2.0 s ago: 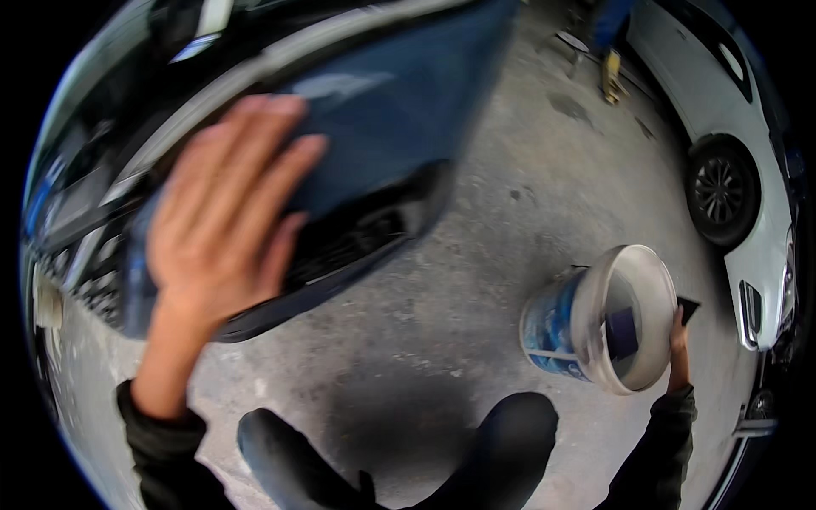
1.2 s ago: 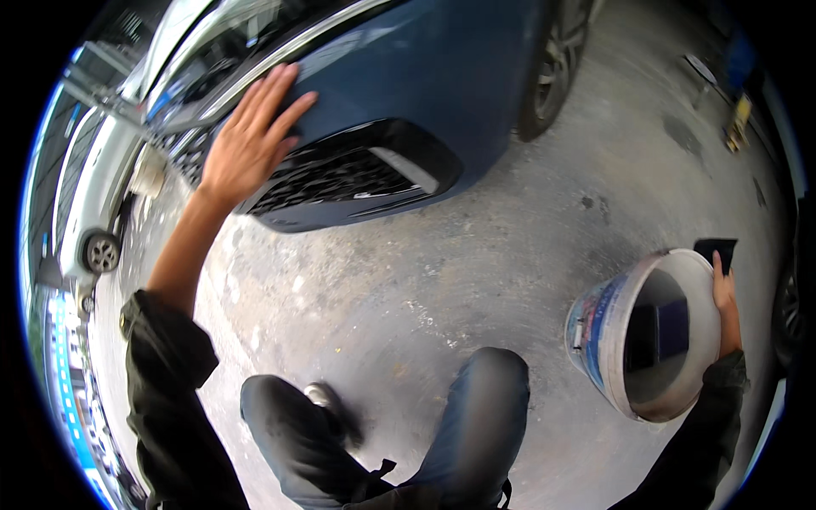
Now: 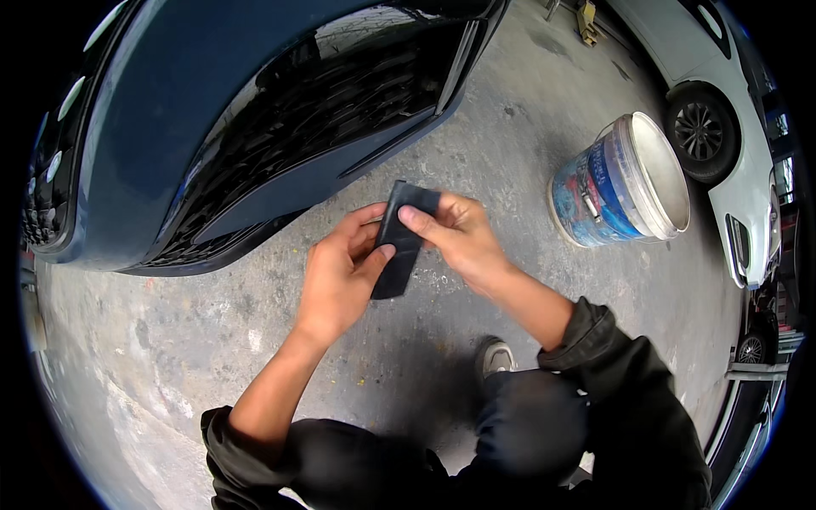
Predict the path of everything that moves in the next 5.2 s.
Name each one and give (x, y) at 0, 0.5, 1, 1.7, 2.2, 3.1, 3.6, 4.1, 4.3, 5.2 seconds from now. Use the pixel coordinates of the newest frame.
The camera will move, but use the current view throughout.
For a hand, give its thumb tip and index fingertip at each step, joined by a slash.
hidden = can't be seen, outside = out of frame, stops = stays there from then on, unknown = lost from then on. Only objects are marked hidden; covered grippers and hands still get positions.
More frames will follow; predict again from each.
black sandpaper sheet: (403, 240) (396, 271) (447, 192) (594, 144) (659, 128) (429, 173) (421, 162) (381, 179) (346, 202) (369, 230)
left hand: (393, 249)/(386, 215) (358, 236)/(357, 238) (358, 243)/(359, 234) (373, 245)/(377, 227) (366, 206)/(382, 174) (350, 201)/(366, 148) (337, 279)/(328, 238) (330, 285)/(318, 249) (325, 287)/(314, 250) (366, 233)/(353, 214)
right hand: (405, 211)/(399, 207) (372, 254)/(367, 243) (437, 148)/(429, 153) (611, 177)/(606, 175) (645, 135)/(642, 129) (431, 121)/(426, 128) (431, 110)/(426, 120) (396, 122)/(397, 131) (359, 139)/(361, 148) (370, 177)/(356, 171)

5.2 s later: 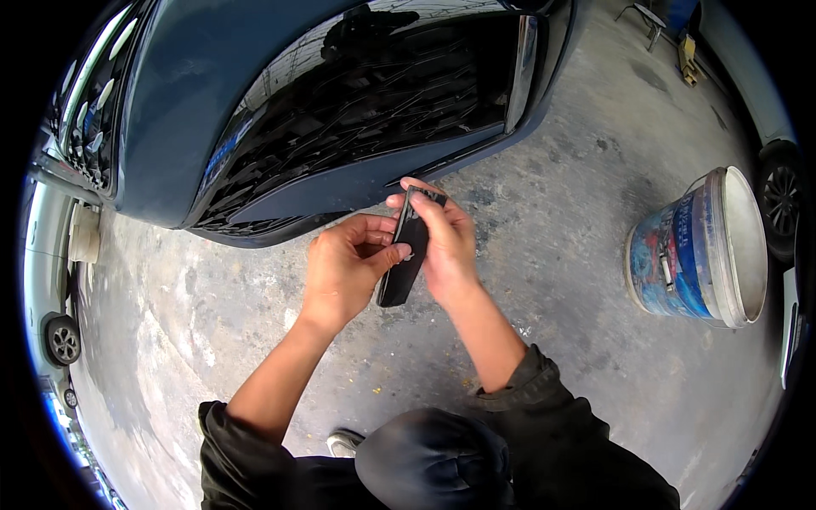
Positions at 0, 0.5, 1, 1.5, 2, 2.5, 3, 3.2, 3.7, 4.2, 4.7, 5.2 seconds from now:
black sandpaper sheet: (407, 249) (416, 268) (464, 190) (467, 175) (326, 224) (274, 247) (269, 250) (255, 251) (296, 240) (259, 280) (324, 274) (321, 299)
left hand: (402, 251)/(394, 228) (381, 222)/(385, 225) (376, 261)/(382, 254) (372, 276)/(376, 262) (341, 286)/(346, 266) (290, 297)/(297, 278) (275, 307)/(283, 292) (286, 302)/(294, 287) (279, 303)/(288, 292) (249, 310)/(254, 282) (292, 280)/(324, 282) (294, 306)/(305, 276)
right hand: (415, 192)/(405, 183) (396, 229)/(395, 218) (488, 140)/(481, 143) (499, 127)/(492, 133) (372, 158)/(369, 171) (305, 177)/(305, 190) (285, 186)/(288, 195) (276, 190)/(280, 201) (312, 171)/(311, 188) (277, 222)/(280, 233) (354, 227)/(356, 233) (310, 283)/(300, 268)

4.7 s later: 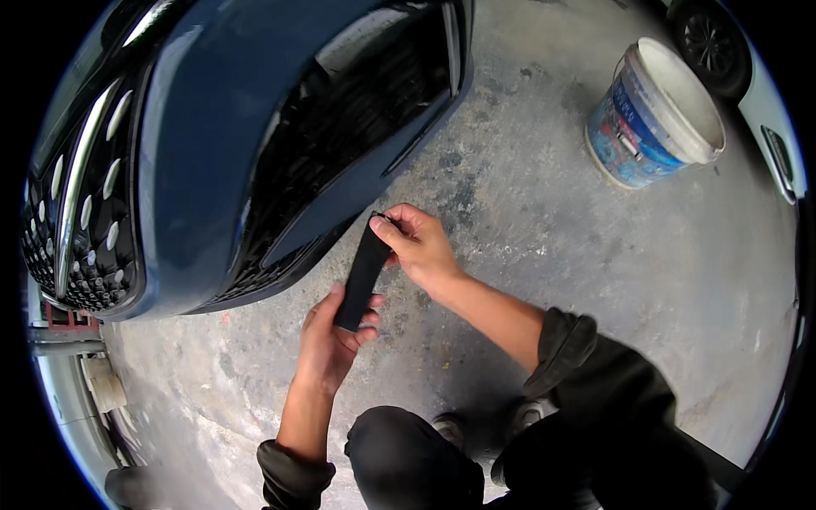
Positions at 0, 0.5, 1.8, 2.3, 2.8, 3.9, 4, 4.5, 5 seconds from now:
black sandpaper sheet: (362, 273) (368, 296) hidden (374, 120) (379, 109) (400, 89) (397, 88) (401, 98) (398, 98)
left hand: (340, 289)/(364, 282) (351, 312)/(348, 281) (159, 144)/(184, 79) (154, 152)/(177, 88) stops
right hand: (369, 222)/(370, 229) (354, 285)/(337, 281) (367, 100)/(405, 111) (356, 137)/(408, 115) (373, 146)/(413, 110) (392, 115)/(429, 102) (387, 118)/(428, 102) (379, 107)/(424, 107) (384, 103)/(431, 99)

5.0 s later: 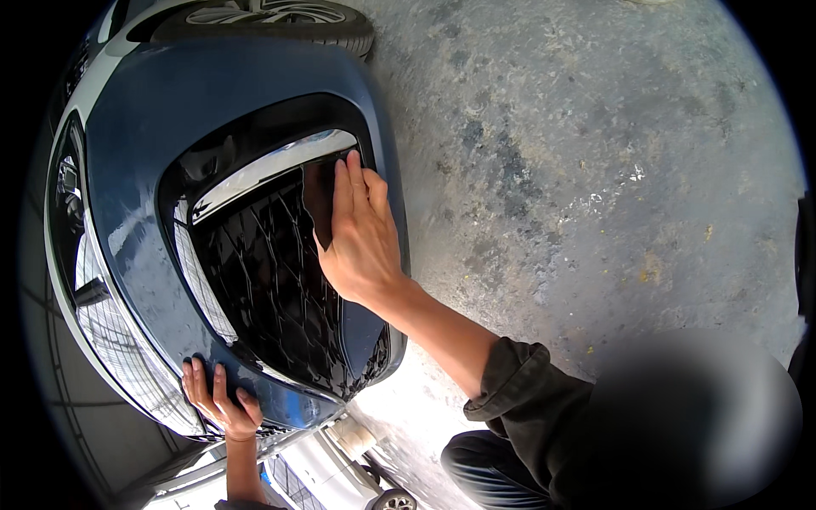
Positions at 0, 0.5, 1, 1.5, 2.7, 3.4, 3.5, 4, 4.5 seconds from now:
black sandpaper sheet: (323, 200) (336, 300) (338, 282) (344, 335) (383, 330) (385, 319) (377, 350) (359, 342) (350, 308)
left hand: (234, 391)/(213, 365) (231, 388)/(210, 362) (233, 386)/(210, 361) (232, 388)/(210, 361) (228, 383)/(206, 354) (237, 378)/(217, 355) (234, 371)/(215, 347) (228, 380)/(212, 355) (227, 375)/(212, 349)
right hand: (320, 215)/(351, 158) (337, 300)/(362, 252) (351, 304)/(363, 250) (366, 331)/(356, 287) (401, 314)/(367, 287) (412, 313)/(378, 287) (400, 336)/(366, 314) (393, 336)/(355, 305) (364, 326)/(351, 278)

